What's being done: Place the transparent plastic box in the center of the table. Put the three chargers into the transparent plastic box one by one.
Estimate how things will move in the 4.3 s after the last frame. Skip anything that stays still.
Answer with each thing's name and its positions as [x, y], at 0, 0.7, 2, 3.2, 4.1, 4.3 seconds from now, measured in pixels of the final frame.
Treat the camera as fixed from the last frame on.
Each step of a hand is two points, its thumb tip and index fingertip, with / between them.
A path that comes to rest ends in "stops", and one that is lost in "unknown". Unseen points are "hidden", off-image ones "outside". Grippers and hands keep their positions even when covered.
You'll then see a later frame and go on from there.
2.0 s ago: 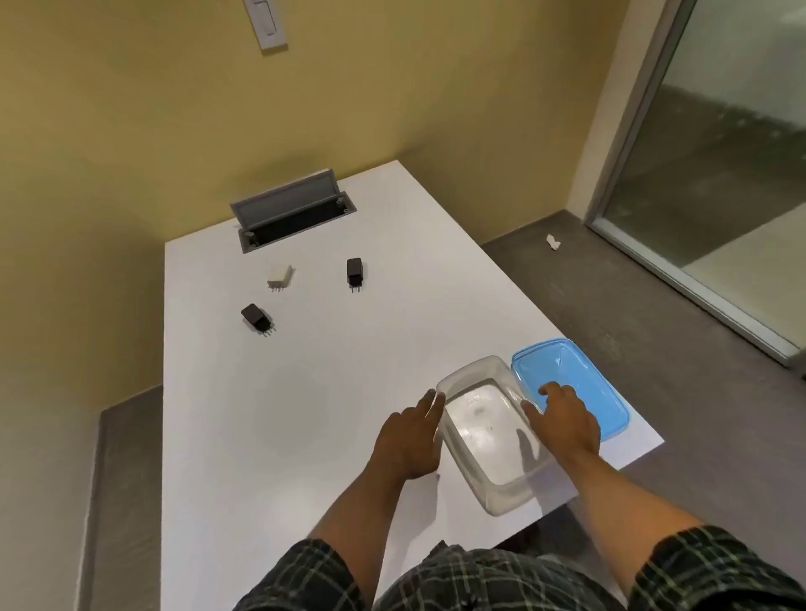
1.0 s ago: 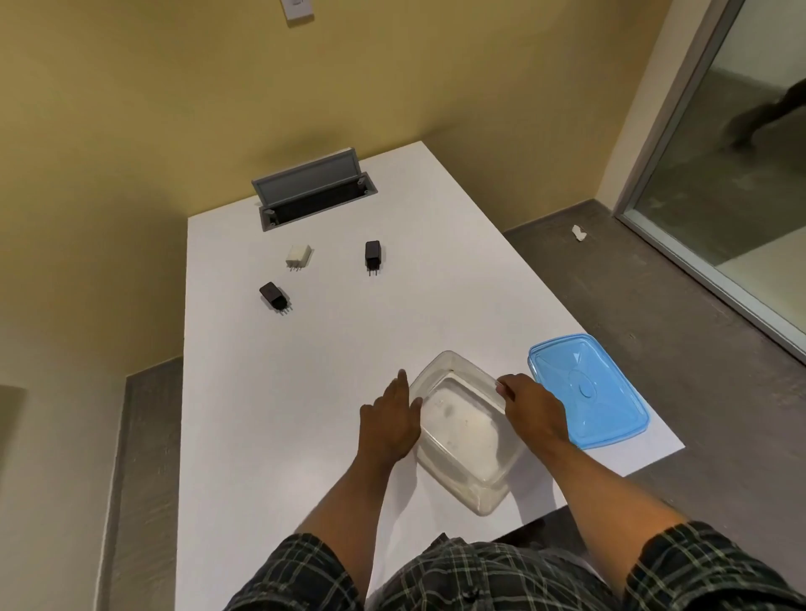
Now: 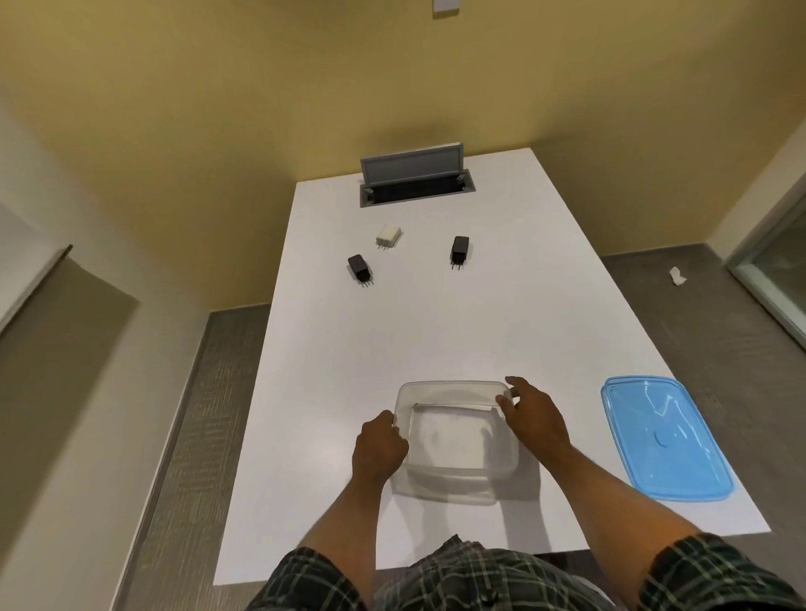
left hand: [387, 436]/[394, 433] [396, 441]/[400, 439] [374, 374]/[352, 348] [355, 338]/[335, 318] stops
right hand: [502, 396]/[507, 380] [514, 417]/[507, 382] [446, 354]/[453, 325] [371, 302]/[378, 279] [348, 286]/[350, 269] [353, 281]/[354, 277]

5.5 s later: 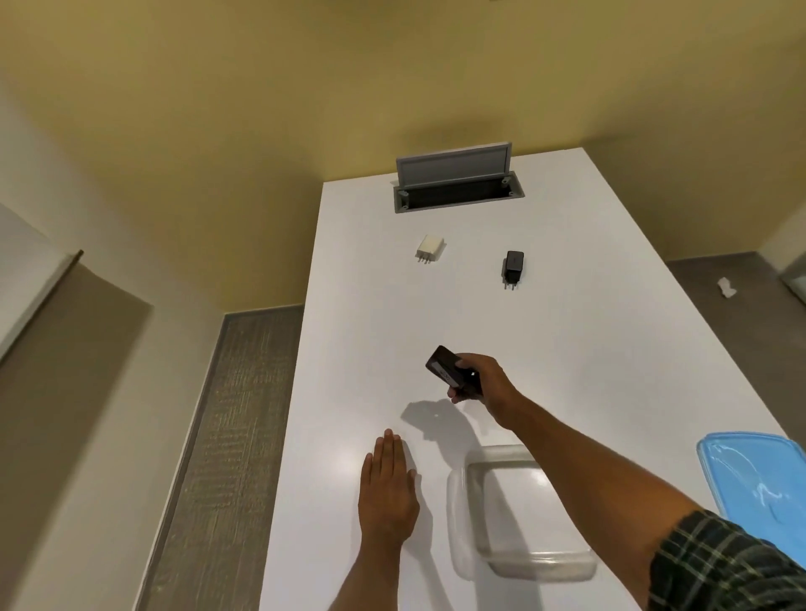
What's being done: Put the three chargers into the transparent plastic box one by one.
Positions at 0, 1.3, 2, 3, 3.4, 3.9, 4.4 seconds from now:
black and gray charger: [451, 370] [468, 494] [466, 475] stops
left hand: [408, 463]/[395, 430] [414, 484]/[394, 444] [415, 482]/[394, 444] [395, 461]/[400, 446] [412, 398]/[402, 374] [413, 337]/[403, 316] [408, 322]/[394, 302]
right hand: [457, 362]/[446, 372] [482, 485]/[479, 497] [486, 505]/[476, 448] [468, 460]/[483, 448] [461, 377]/[462, 352] [448, 312]/[456, 284] [454, 284]/[450, 251]

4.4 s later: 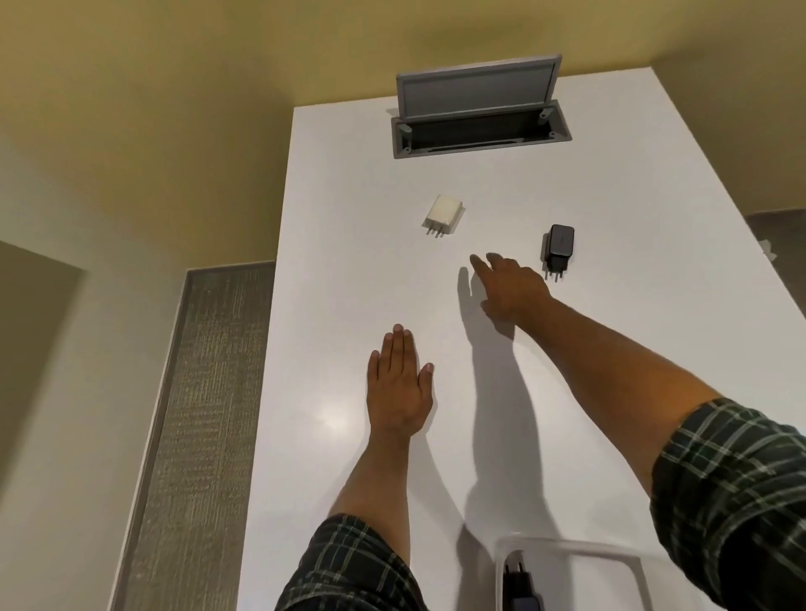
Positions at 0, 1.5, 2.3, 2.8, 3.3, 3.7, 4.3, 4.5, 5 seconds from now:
white charger: [443, 213] [446, 252] [509, 371] [584, 501] outside outside [566, 604] [557, 603] outside
left hand: [424, 364]/[404, 332] [417, 349]/[399, 319] [428, 446]/[408, 402] [436, 574]/[413, 516] outside/[428, 569] outside/[429, 566] outside/[428, 562] stops
right hand: [486, 302]/[479, 253] [454, 265]/[453, 235] [508, 402]/[523, 365] [571, 538]/[609, 502] outside outside/[600, 594] [546, 608]/[580, 571] [547, 606]/[568, 564] [557, 606]/[574, 580]

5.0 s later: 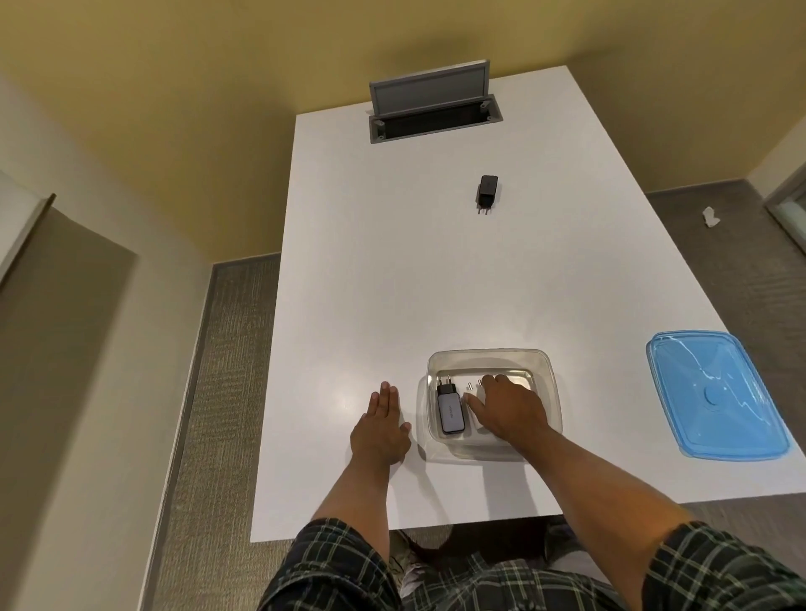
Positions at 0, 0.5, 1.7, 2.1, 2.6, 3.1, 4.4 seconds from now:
black and gray charger: [486, 191] [486, 191] [486, 191] [486, 191] [488, 183] [482, 196] [464, 300]
left hand: [404, 421]/[392, 386] [403, 421]/[392, 384] [436, 299]/[426, 265] [442, 277]/[428, 247] [442, 275]/[427, 255] [439, 277]/[426, 258] [398, 381]/[386, 359]
right hand: [469, 390]/[486, 384] [478, 375]/[488, 376] [483, 233]/[500, 232] [485, 200]/[495, 194] [472, 195]/[476, 184] [481, 205]/[475, 204] [473, 321]/[468, 307]

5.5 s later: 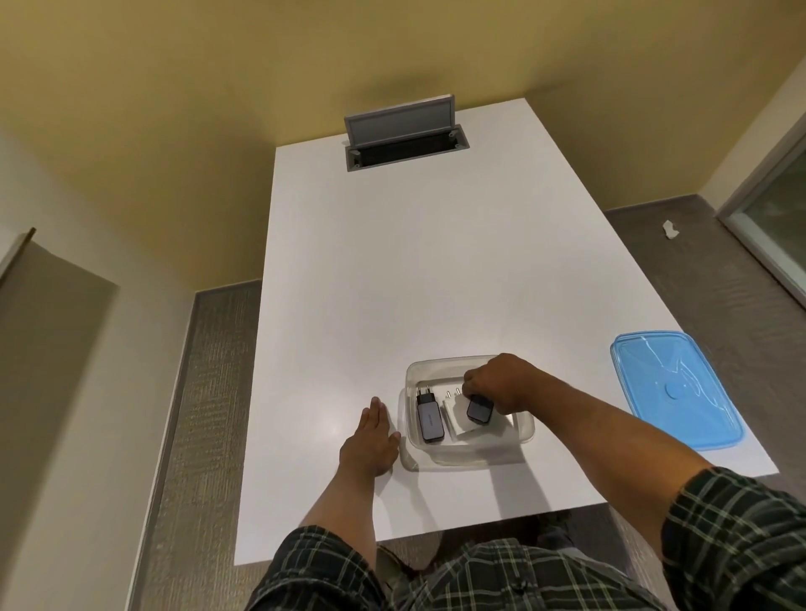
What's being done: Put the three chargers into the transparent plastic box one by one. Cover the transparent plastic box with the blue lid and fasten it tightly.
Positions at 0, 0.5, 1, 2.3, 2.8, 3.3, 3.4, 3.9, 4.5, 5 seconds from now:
blue plastic lid: [675, 389] [675, 389] [675, 389] [675, 389] [675, 389] [675, 389] [675, 389] [652, 397] [628, 355] [540, 312]
left hand: [394, 435]/[380, 406] [395, 435]/[377, 408] [396, 436]/[378, 409] [384, 383]/[382, 392] [482, 340]/[481, 342] [587, 387]/[585, 383] [599, 396]/[601, 385] [634, 404]/[629, 372] [635, 338]/[598, 325] [519, 272]/[523, 295]
right hand: [500, 396]/[485, 396] [507, 394]/[493, 396] [495, 398]/[484, 398] [486, 378]/[478, 375] [566, 357]/[559, 350] [661, 394]/[670, 369] [669, 398]/[690, 373] [668, 411]/[715, 381] [679, 378]/[712, 330] [608, 329]/[590, 307]

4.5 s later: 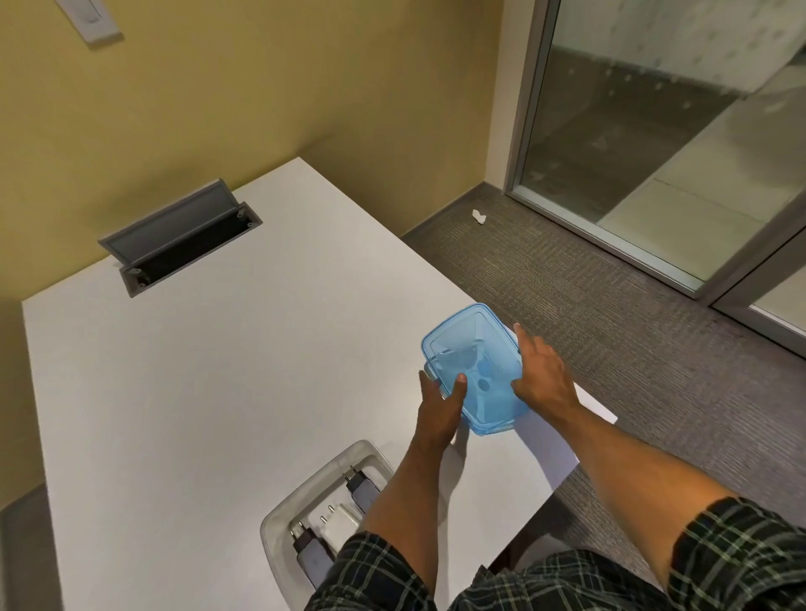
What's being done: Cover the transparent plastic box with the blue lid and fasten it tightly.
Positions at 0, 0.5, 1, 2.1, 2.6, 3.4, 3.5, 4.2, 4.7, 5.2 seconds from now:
blue plastic lid: [477, 367] [380, 378] [316, 446] [340, 513] [342, 514] [337, 521] [335, 522] [338, 527] stops
left hand: [462, 372]/[434, 366] [331, 363]/[351, 377] [257, 451]/[275, 447] [269, 526]/[258, 524] [270, 524]/[254, 513] [312, 591]/[256, 512] outside/[255, 514] outside/[254, 512] outside/[252, 509] outside/[251, 509]
right hand: [514, 383]/[518, 329] [435, 378]/[409, 367] [361, 385]/[369, 365] [356, 462]/[365, 435] [358, 476]/[355, 440] [388, 551]/[346, 439] [385, 552]/[343, 439] [404, 568]/[333, 453] [408, 561]/[343, 447] [411, 557]/[343, 449]

